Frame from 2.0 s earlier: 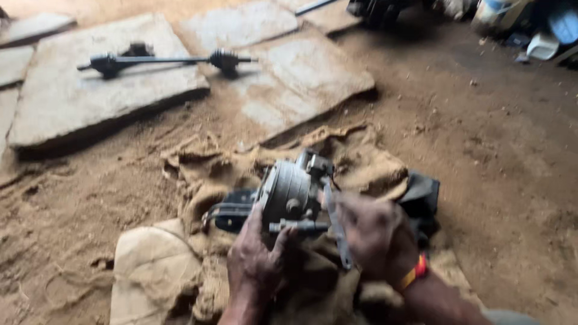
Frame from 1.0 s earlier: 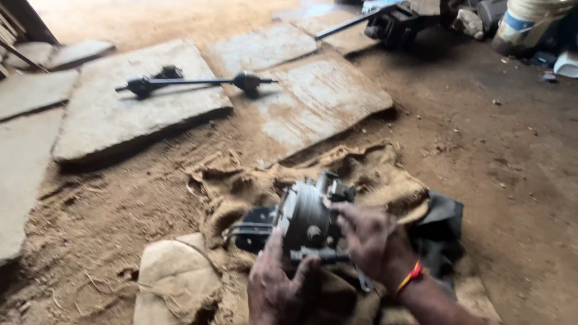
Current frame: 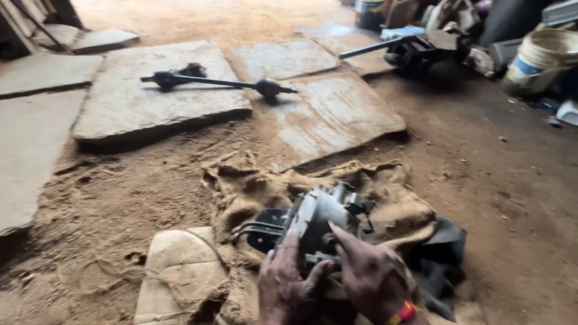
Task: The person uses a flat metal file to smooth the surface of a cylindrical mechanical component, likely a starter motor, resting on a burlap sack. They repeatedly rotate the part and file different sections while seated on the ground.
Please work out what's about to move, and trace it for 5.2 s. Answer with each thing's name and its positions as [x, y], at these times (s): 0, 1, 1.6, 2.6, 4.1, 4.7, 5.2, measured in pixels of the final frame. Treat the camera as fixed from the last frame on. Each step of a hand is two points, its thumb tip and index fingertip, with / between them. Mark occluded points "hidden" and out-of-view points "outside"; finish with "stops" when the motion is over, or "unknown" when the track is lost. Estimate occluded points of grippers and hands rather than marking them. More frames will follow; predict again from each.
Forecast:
thin flat metal file: [334, 228] [334, 214] [342, 207] [345, 219] [343, 227] [345, 219] [345, 224]
left hand: [328, 259]/[290, 225] [333, 266]/[294, 232] [335, 273]/[298, 236] [333, 273]/[297, 236] [333, 269]/[295, 234] [333, 270]/[296, 234] [327, 266]/[293, 232]
right hand: [340, 244]/[333, 220] [341, 232]/[336, 217] [347, 223]/[343, 214] [344, 239]/[346, 226] [346, 236]/[343, 217] [349, 236]/[347, 218] [343, 242]/[338, 221]

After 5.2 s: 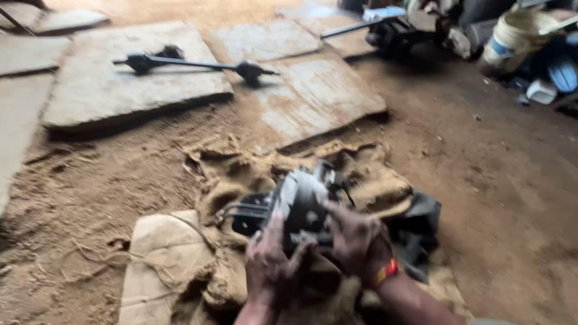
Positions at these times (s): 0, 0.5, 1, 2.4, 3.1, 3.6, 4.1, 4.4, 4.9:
cylindrical metal mechanical component: [300, 205] [298, 208] [291, 195] [295, 207] [297, 200] stops
thin flat metal file: [323, 202] [321, 222] [297, 207] [342, 211] [322, 198] [325, 192] [331, 198] [335, 212] [339, 206]
right hand: [322, 219]/[317, 200] [330, 230]/[322, 209] [314, 232]/[308, 217] [349, 203]/[346, 201] [333, 202]/[330, 204] [340, 199]/[334, 198] [344, 208]/[336, 202] [341, 221]/[335, 217] [349, 224]/[343, 210]

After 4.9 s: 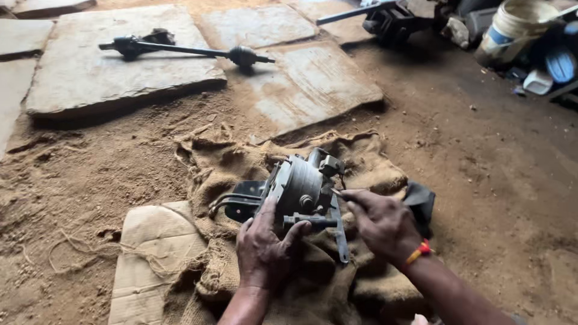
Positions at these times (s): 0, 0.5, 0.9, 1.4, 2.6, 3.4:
thin flat metal file: [340, 193] [342, 198] [335, 194] [329, 206] [339, 193] [354, 203]
left hand: [307, 227]/[270, 198] [306, 222]/[269, 194] [306, 223]/[268, 194] [306, 220]/[269, 191] [309, 216]/[274, 188] [302, 214]/[271, 192]
right hand: [350, 211]/[344, 197] [349, 211]/[342, 196] [348, 211]/[341, 196] [349, 226]/[339, 211] [363, 216]/[354, 199] [361, 224]/[352, 203]

